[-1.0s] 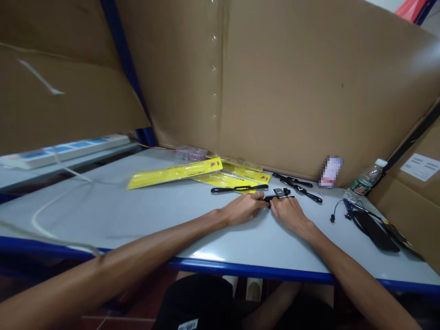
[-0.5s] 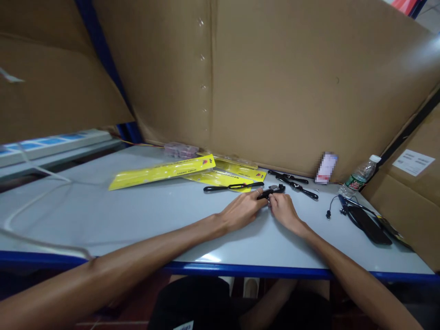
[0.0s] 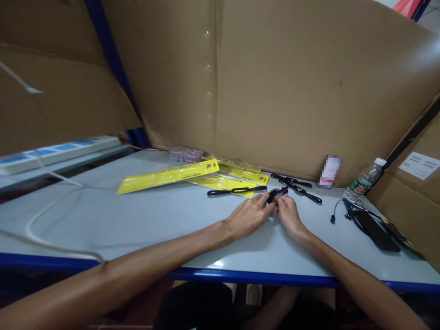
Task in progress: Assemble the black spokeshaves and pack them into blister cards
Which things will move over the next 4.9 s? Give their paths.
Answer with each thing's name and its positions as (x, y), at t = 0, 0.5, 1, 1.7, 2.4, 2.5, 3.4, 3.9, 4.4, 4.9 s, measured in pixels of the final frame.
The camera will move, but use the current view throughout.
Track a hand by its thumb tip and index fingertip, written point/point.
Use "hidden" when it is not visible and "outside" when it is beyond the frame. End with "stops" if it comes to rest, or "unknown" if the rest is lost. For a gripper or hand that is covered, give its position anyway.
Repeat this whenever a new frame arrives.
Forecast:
black spokeshave: (274, 195) (280, 193) (275, 200) (269, 193) (276, 193) (276, 196) (293, 191) (309, 185) (311, 191) (301, 189)
left hand: (258, 212)/(271, 210) (255, 199)/(261, 206) (262, 202)/(259, 204) (262, 199)/(259, 205) (263, 202)/(261, 206) (264, 203)/(261, 207) (260, 189)/(253, 201) (242, 185)/(249, 179) (246, 186)/(251, 184) (245, 186)/(250, 183)
right hand: (275, 196)/(273, 210) (289, 195)/(284, 184) (279, 204)/(279, 204) (271, 197)/(268, 209) (274, 197)/(268, 210) (274, 198)/(267, 211) (294, 195)/(293, 195) (321, 193)/(321, 193) (314, 198)/(313, 199) (324, 196)/(320, 189)

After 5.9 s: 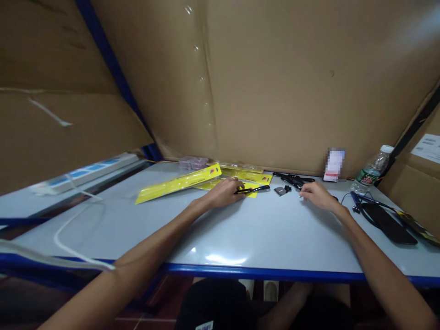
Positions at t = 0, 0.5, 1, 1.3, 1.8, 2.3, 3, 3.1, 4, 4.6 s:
black spokeshave body: (244, 191) (246, 191) (247, 192) (248, 193) (267, 209) (267, 209) (269, 210) (271, 210) (274, 211) (275, 210)
grey metal blade: (280, 191) (280, 191) (280, 191) (281, 189) (284, 185) (285, 187) (280, 193) (281, 186) (273, 203) (275, 211)
left hand: (243, 195)/(244, 190) (244, 193)/(243, 193) (241, 198)/(245, 191) (240, 198)/(248, 191) (259, 215)/(270, 209) (252, 210)/(251, 209) (254, 212)/(256, 212) (255, 212)/(257, 212) (261, 210)/(266, 205) (258, 211)/(273, 214)
right hand: (301, 193)/(301, 198) (301, 194)/(299, 197) (287, 192)/(277, 190) (286, 193)/(283, 190) (287, 189)/(291, 188) (284, 190)/(289, 191) (289, 194)/(282, 195) (287, 187)/(287, 191) (278, 206)/(280, 207) (281, 205)/(281, 208)

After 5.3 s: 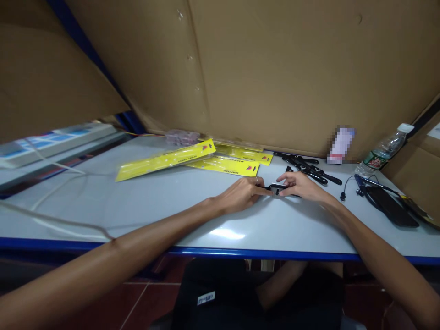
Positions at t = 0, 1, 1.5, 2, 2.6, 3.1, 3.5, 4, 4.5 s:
small black cap plate: (289, 170) (289, 170) (289, 170) (289, 168) (291, 192) (290, 180) (282, 181) (273, 187) (275, 188)

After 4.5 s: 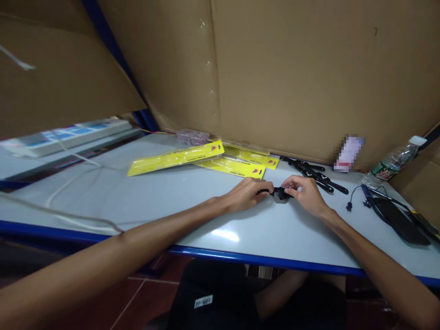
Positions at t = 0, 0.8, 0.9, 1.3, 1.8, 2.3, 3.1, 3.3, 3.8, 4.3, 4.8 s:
grey metal blade: (280, 199) hidden hidden hidden hidden hidden hidden (281, 201) (279, 200) (278, 189) (278, 190)
left hand: (267, 193)/(272, 196) (254, 198)/(278, 197) (253, 199)/(277, 197) (270, 200)/(272, 201) (270, 197)/(274, 204) (262, 199)/(277, 203) (268, 198)/(271, 202) stops
right hand: (286, 189)/(282, 188) (288, 195)/(285, 189) (286, 202)/(284, 191) (283, 200)/(281, 199) (286, 200)/(282, 202) (288, 201)/(278, 201) (287, 200)/(281, 193) (292, 200)/(287, 198) (296, 204)/(287, 205) stops

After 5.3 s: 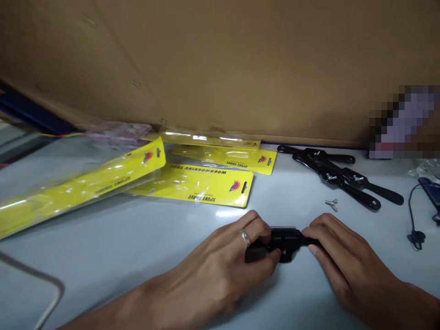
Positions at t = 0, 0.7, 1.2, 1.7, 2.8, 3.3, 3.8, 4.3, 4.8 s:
small black cap plate: (285, 253) (285, 254) (285, 254) (285, 254) (288, 252) (290, 245) (291, 241) stops
silver wing screw: (332, 204) (332, 204) (332, 204) (332, 204) (332, 204) (339, 199) (322, 213) (299, 236) (292, 244)
left hand: (265, 254)/(274, 264) (268, 256)/(273, 262) (267, 255)/(277, 260) (269, 256)/(276, 261) (273, 256)/(278, 260) (277, 250)/(284, 249) (273, 247)/(287, 245) (267, 239)/(291, 244) (268, 238)/(291, 243)
right hand: (315, 243)/(305, 256) (314, 247)/(280, 229) (317, 254)/(280, 226) (316, 256)/(281, 229) (351, 206)/(335, 202) (335, 200)/(330, 195) (315, 211)/(318, 211) (305, 235)/(290, 231) (305, 236)/(286, 241)

